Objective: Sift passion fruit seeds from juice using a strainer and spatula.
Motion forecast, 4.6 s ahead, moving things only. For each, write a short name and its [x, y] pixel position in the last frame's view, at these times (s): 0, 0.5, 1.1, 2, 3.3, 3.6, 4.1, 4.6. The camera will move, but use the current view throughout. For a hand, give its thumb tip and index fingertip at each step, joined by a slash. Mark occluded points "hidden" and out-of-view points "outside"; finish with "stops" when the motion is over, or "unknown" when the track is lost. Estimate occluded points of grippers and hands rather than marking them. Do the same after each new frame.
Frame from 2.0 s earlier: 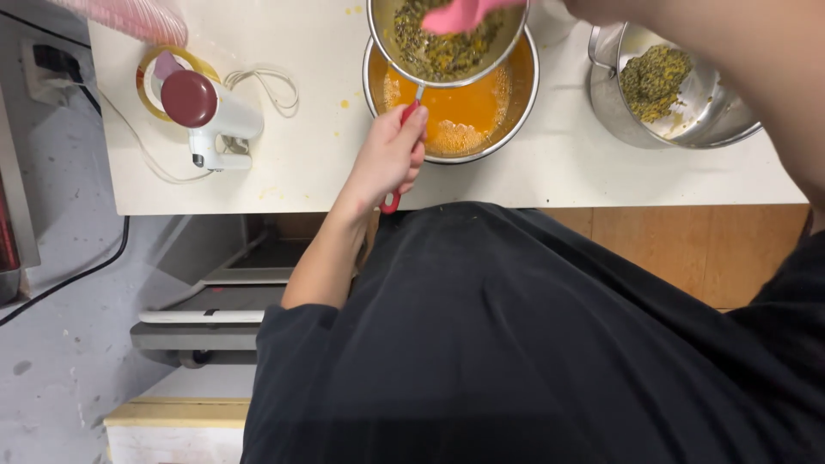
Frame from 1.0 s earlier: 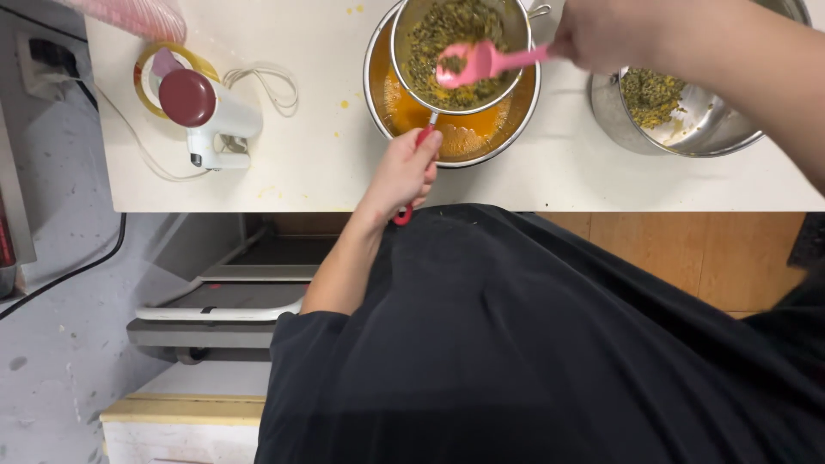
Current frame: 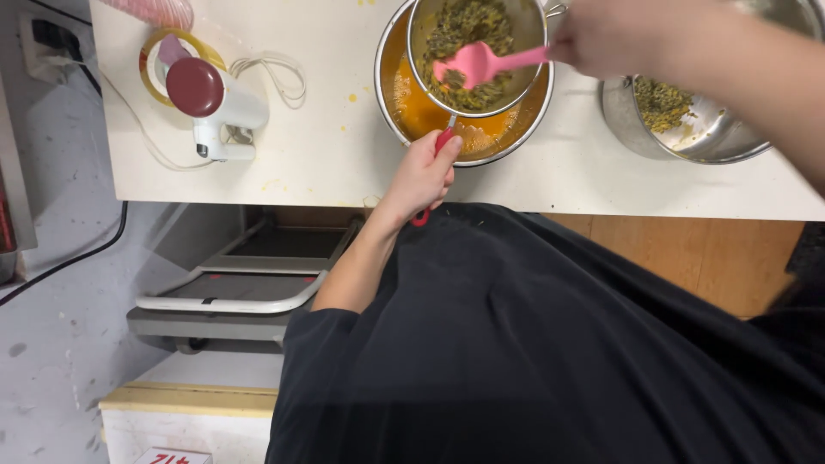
metal mesh strainer with red handle: [473, 64] [472, 70] [457, 62] [454, 63] [473, 63] [474, 67] stops
pink silicone spatula: [499, 62] [523, 52] [496, 73] [500, 70] [529, 41] [505, 49] [498, 62] [525, 81]
left hand: [454, 140]/[450, 157] [451, 144]/[447, 165] [440, 135]/[435, 156] [439, 132]/[435, 154] [450, 136]/[447, 157] stops
right hand: [560, 55]/[574, 53] [592, 38]/[605, 39] [534, 52]/[555, 50] [545, 50]/[556, 51] [583, 46]/[588, 52] [543, 73]/[560, 75] [548, 61]/[562, 59] [570, 68]/[580, 70]

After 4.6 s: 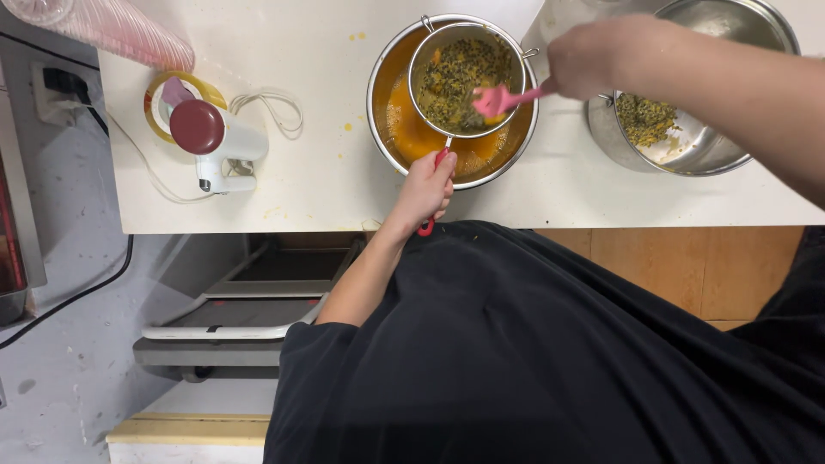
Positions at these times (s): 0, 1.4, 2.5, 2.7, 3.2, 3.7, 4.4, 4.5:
metal mesh strainer with red handle: [464, 90] [451, 77] [445, 85] [442, 81] [443, 72] [427, 67] [439, 66] [445, 68]
pink silicone spatula: [516, 98] [440, 15] [489, 66] [483, 74] [509, 89] [544, 54] [521, 62] [508, 62]
left hand: [452, 153]/[450, 173] [433, 148]/[432, 170] [435, 154]/[432, 173] [431, 150]/[430, 170] [424, 139]/[426, 162] [417, 133]/[420, 157] [424, 132]/[425, 156] [426, 133]/[427, 157]
right hand: [557, 84]/[567, 85] [571, 19]/[570, 11] [538, 74]/[547, 70] [545, 79]/[555, 68] [587, 113]/[570, 101] [605, 112]/[594, 87] [568, 119]/[559, 100] [562, 118]/[555, 96]

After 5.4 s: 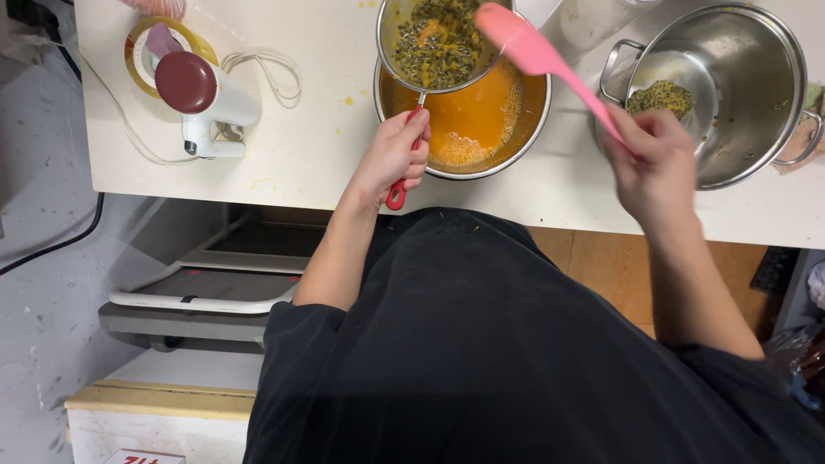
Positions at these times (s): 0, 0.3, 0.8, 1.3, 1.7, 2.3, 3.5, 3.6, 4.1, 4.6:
metal mesh strainer with red handle: [441, 43] [427, 39] [425, 35] [450, 50] [416, 31] [433, 40] [446, 43] [392, 86] [352, 159] [352, 156]
pink silicone spatula: [562, 72] [561, 100] [599, 88] [522, 60] [552, 110] [550, 85] [566, 79] [601, 83] [587, 87] [552, 92]
left hand: [420, 109]/[421, 134] [410, 108]/[413, 132] [407, 105]/[406, 132] [422, 118]/[419, 144] [396, 100]/[396, 127] [409, 112]/[408, 138] [401, 76]/[398, 110] [405, 61]/[397, 99] [430, 67]/[415, 103] [430, 64]/[410, 104]
right hand: [605, 141]/[604, 118] [617, 157]/[612, 141] [614, 162]/[623, 139] [551, 124]/[541, 106] [576, 166]/[564, 156] [562, 132]/[538, 126] [595, 143]/[589, 124] [608, 115]/[599, 99] [610, 114]/[601, 100] [588, 132]/[582, 108]

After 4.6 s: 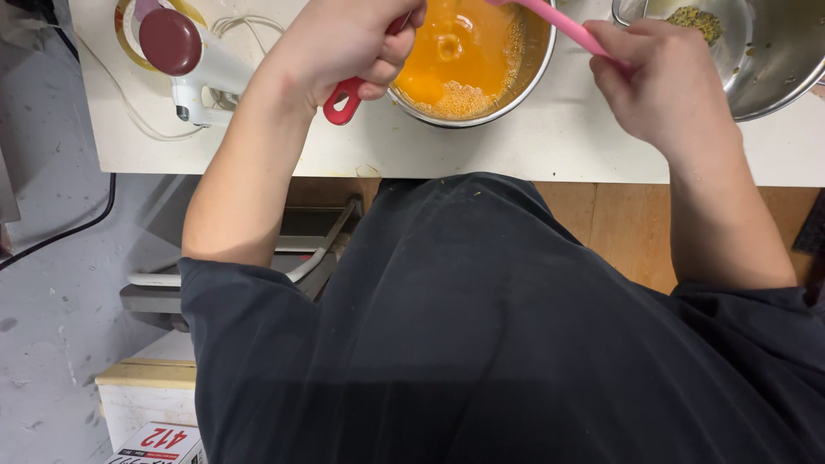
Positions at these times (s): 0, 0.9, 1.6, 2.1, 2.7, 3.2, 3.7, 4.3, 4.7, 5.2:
metal mesh strainer with red handle: [343, 101] [358, 103] [338, 117] [335, 102] [383, 18] [397, 19] [383, 19] [430, 9] [449, 7] outside
pink silicone spatula: [557, 19] [575, 17] [633, 6] [583, 11] [639, 21] [533, 30] [510, 42] [652, 20] outside outside
left hand: outside/[400, 37] outside/[409, 35] [416, 3]/[404, 48] [412, 5]/[397, 39] [399, 19]/[386, 51] [412, 17]/[401, 49] [401, 16]/[392, 50] [414, 55]/[410, 81] [428, 75]/[426, 99] [412, 75]/[407, 98]
right hand: [599, 62]/[591, 34] [605, 56]/[602, 33] [637, 27]/[636, 20] [614, 33]/[601, 12] [656, 54]/[639, 16] [591, 77]/[585, 57] [568, 96]/[562, 79] [678, 63]/[668, 52] [604, 46]/[595, 30] [589, 26]/[589, 3]

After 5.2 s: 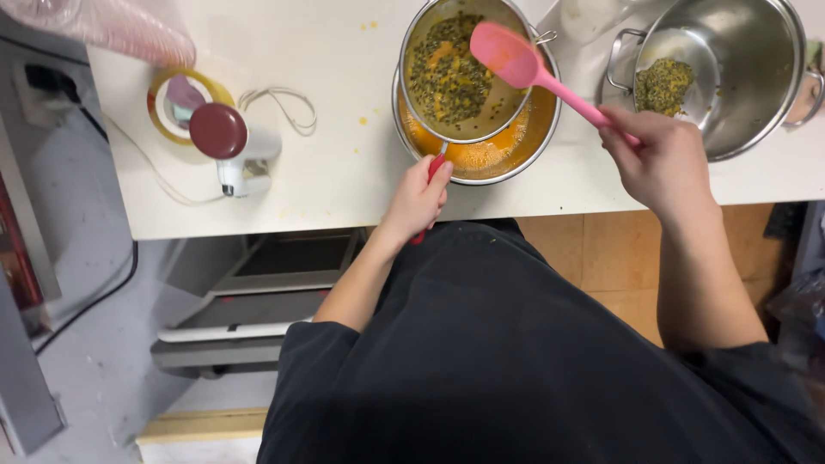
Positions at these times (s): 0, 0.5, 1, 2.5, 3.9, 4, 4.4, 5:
metal mesh strainer with red handle: [464, 81] [456, 81] [470, 91] [800, 81] [750, 64] [758, 65] [777, 64] [754, 46]
pink silicone spatula: [544, 80] [515, 87] [548, 66] outside outside outside [768, 96] [785, 84]
left hand: [449, 165]/[444, 182] [439, 164]/[433, 182] [439, 171]/[430, 188] [735, 120]/[708, 122] [692, 102]/[673, 94] [691, 104]/[674, 96] [685, 105]/[670, 98] [685, 96]/[665, 91]
right hand: [605, 130]/[603, 111] [581, 122]/[571, 108] [601, 137]/[592, 116] outside outside outside [824, 120]/[824, 107] outside/[823, 117]

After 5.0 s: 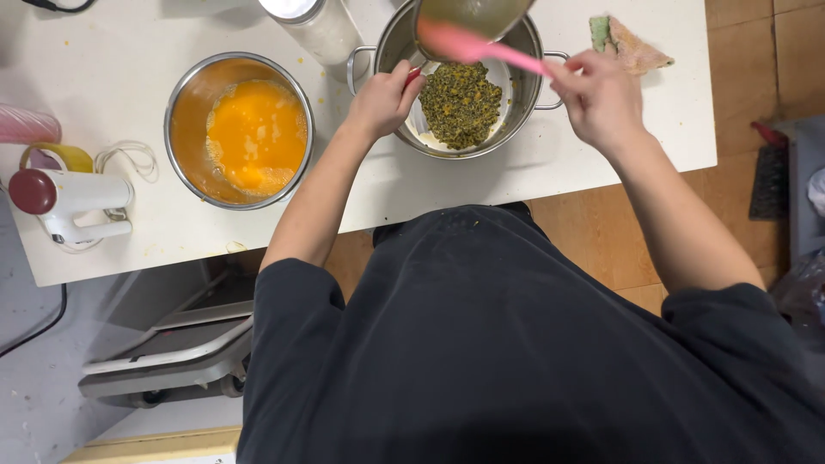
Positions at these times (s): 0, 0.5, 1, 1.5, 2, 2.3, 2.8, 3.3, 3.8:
metal mesh strainer with red handle: [467, 22] [452, 26] [449, 32] [439, 37] [425, 43] [422, 78] [451, 98] [442, 80] [434, 73]
pink silicone spatula: [496, 52] [498, 69] [524, 72] [518, 102] [515, 104] [554, 37] outside outside outside
left hand: [421, 82]/[408, 80] [414, 77]/[400, 78] [417, 91]/[404, 92] [415, 100]/[403, 103] [404, 120]/[394, 124] [406, 147]/[402, 162] [413, 157]/[406, 171] [411, 144]/[404, 162] [407, 138]/[404, 159]
right hand: [560, 85]/[549, 76] [574, 90]/[559, 85] [588, 99]/[576, 90] [574, 122]/[566, 113] [568, 138]/[562, 128] [602, 85]/[598, 69] outside outside outside

